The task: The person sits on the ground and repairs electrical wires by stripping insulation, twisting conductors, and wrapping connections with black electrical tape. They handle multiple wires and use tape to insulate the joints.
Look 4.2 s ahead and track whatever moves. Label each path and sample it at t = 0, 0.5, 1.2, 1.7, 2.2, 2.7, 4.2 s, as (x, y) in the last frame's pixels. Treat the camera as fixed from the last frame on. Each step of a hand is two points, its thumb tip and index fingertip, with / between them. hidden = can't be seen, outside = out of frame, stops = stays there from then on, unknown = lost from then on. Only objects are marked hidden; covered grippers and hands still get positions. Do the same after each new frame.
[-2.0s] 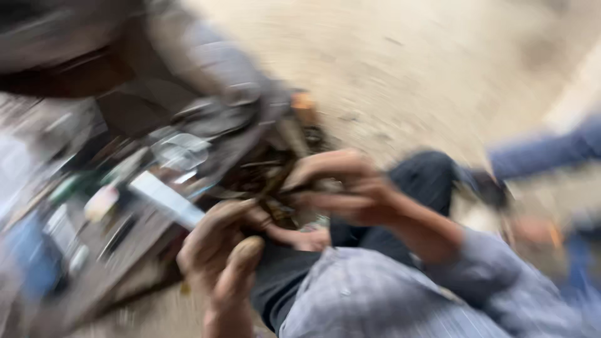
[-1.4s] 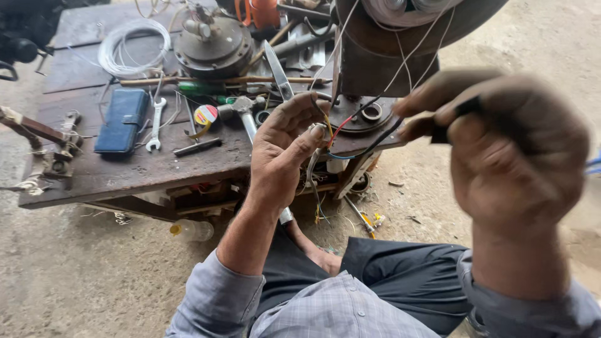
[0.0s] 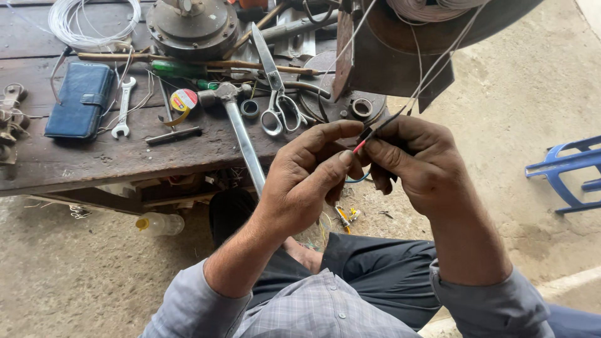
grey cable with red, blue and yellow wires: (358, 149) (352, 147) (351, 148) (345, 152) (333, 170) (328, 161) (331, 145)
strip of black electrical tape: (366, 136) (361, 145) (358, 161) (351, 150) (345, 140) (337, 141) hidden
left hand: (345, 156)/(357, 129) (345, 159)/(356, 136) (347, 151)/(345, 139) (342, 142)/(337, 120) (336, 153)/(341, 137) (319, 147)/(335, 133) (320, 140)/(320, 117)
right hand: (375, 146)/(368, 147) (369, 154)/(361, 152) (371, 188)/(368, 172) (322, 100)/(345, 98) (354, 109)/(396, 115) (350, 128)/(375, 124) (331, 101)/(335, 95)

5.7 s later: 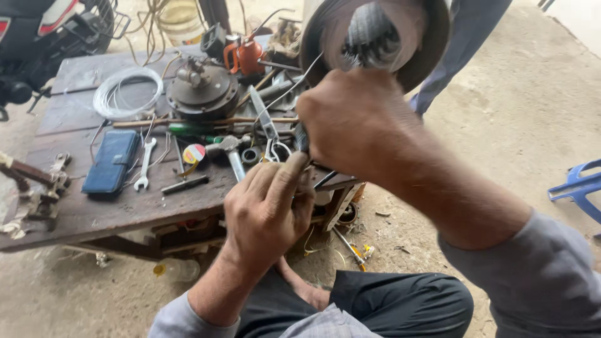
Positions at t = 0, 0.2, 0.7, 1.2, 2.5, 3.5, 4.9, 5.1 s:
grey cable with red, blue and yellow wires: (317, 182) (309, 184) (315, 193) (316, 195) (243, 192) (311, 183) (313, 171) (318, 166)
strip of black electrical tape: (301, 138) (306, 145) (321, 173) (327, 176) hidden (330, 165) (299, 121) (304, 125)
left hand: (308, 173)/(303, 152) (297, 173)/(298, 156) (313, 179)/(323, 164) (313, 177)/(325, 166) (238, 172)/(245, 154) (304, 170)/(310, 153) (311, 153)/(300, 137) (312, 147)/(307, 131)
right hand: (322, 121)/(335, 129) (288, 103)/(310, 114) (342, 156)/(322, 127) (329, 192)/(328, 184) (258, 149)/(252, 137) (328, 179)/(334, 166) (313, 115)/(319, 105) (316, 123)/(316, 107)

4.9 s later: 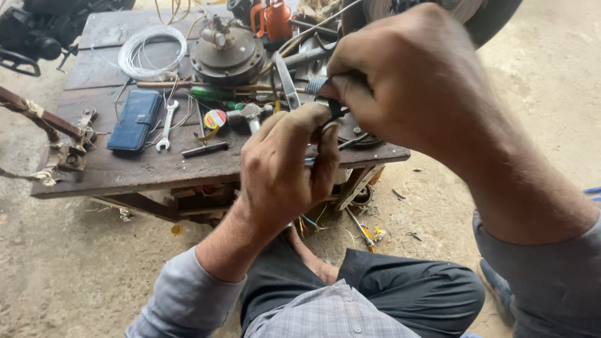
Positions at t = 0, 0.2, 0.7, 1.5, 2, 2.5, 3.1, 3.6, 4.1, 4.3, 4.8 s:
grey cable with red, blue and yellow wires: (333, 146) (339, 141) (326, 151) (324, 165) (347, 136) (324, 163) (318, 174) (348, 135) (333, 153) (349, 133) (332, 162)
strip of black electrical tape: (324, 92) (329, 96) (343, 123) (355, 140) (338, 91) (345, 135) (352, 147) (345, 91) (356, 101) (345, 80) (368, 111)
left hand: (333, 127)/(324, 109) (335, 121)/(331, 104) (325, 131)/(333, 114) (332, 131)/(343, 117) (339, 120)/(339, 91) (325, 127)/(337, 112) (326, 127)/(336, 120) (339, 125)/(338, 99) (336, 115)/(336, 102) (344, 112)/(338, 85) (351, 117)/(353, 105)
right hand: (339, 87)/(347, 76) (341, 95)/(344, 78) (349, 138)/(350, 122) (350, 127)/(343, 107) (336, 83)/(337, 75) (362, 135)/(369, 117) (355, 134)/(346, 121) (337, 73)/(340, 63) (364, 76)/(368, 75) (349, 60)/(355, 52) (369, 99)/(370, 90)

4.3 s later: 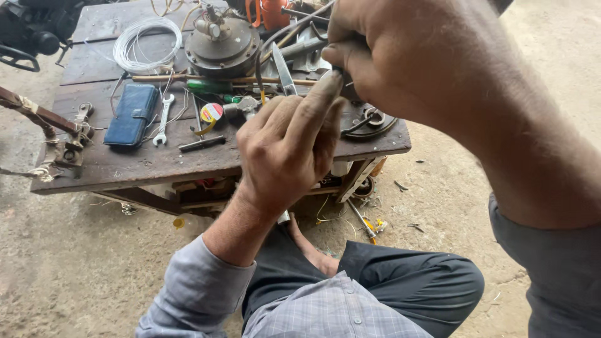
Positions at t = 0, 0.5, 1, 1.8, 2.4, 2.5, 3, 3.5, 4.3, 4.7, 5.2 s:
grey cable with red, blue and yellow wires: (343, 127) (326, 156) (332, 144) (346, 127) (326, 113) (328, 112) (310, 114) (315, 139) (330, 143) (328, 140) (329, 137)
strip of black electrical tape: (339, 72) (360, 105) (357, 100) (340, 66) (334, 88) (338, 84) (342, 77) (343, 97) (359, 102) (349, 106) (353, 104)
left hand: (338, 105)/(331, 78) (345, 110)/(347, 98) (344, 102)/(347, 87) (342, 97)/(347, 69) (328, 91)/(322, 77) (328, 79)/(317, 76) (348, 102)/(347, 89) (310, 126)/(301, 117) (336, 117)/(342, 105) (339, 116)/(340, 101) (339, 128)/(338, 115)
right hand: (343, 52)/(349, 43) (361, 93)/(362, 83) (356, 88)/(349, 52) (354, 58)/(357, 59) (369, 90)/(367, 64) (368, 80)/(366, 61) (359, 64)/(364, 51) (362, 72)/(371, 62) (367, 98)/(356, 79) (362, 117)/(357, 95) (366, 116)/(351, 86)

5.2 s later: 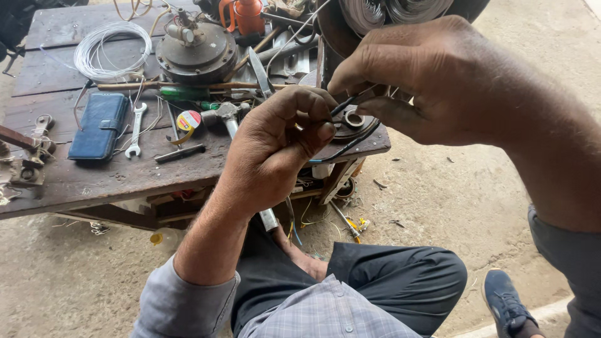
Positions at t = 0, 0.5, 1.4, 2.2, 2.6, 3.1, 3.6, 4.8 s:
grey cable with red, blue and yellow wires: (319, 141) (318, 140) (298, 135) (298, 144) (301, 151) (299, 152) (301, 141) (318, 135)
strip of black electrical tape: (342, 106) (345, 103) (327, 124) (328, 118) (323, 113) (324, 112) (344, 119) (339, 128)
left hand: (328, 131)/(326, 118) (330, 116)/(327, 110) (323, 122)/(310, 96) (343, 139)/(349, 134) (309, 109)/(304, 107) (317, 111)/(314, 95) (334, 131)/(344, 123) (323, 134)/(320, 120)
right hand: (356, 118)/(340, 89) (351, 114)/(356, 93) (362, 120)/(358, 112) (351, 111)/(342, 98) (346, 119)/(343, 106) (356, 121)/(347, 110) (357, 116)/(353, 107) (365, 116)/(362, 114)

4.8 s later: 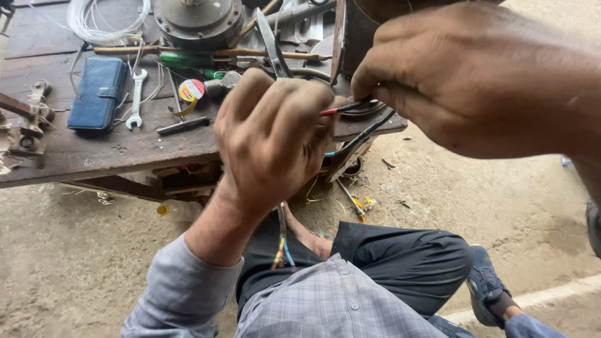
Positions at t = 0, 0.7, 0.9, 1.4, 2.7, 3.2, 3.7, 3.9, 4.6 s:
grey cable with red, blue and yellow wires: (327, 113) (339, 100) (320, 88) (349, 113) (316, 109) (312, 124) (324, 119) stops
strip of black electrical tape: (350, 106) (344, 91) (358, 54) (357, 78) (350, 83) (363, 88) stops
left hand: (333, 112)/(331, 97) (343, 120)/(342, 102) (347, 139)/(345, 126) (355, 101)/(346, 71) (348, 98)/(326, 63) (334, 129)/(317, 75) (120, 103)/(71, 70) (213, 117)/(203, 108) (183, 145)/(196, 149)
right hand: (380, 94)/(376, 91) (372, 75)/(360, 74) (378, 53)/(371, 50) (373, 75)/(366, 69) (374, 85)/(374, 55) (391, 98)/(387, 59) (521, 146)/(560, 127) (525, 177)/(553, 165) (383, 272)/(385, 250)

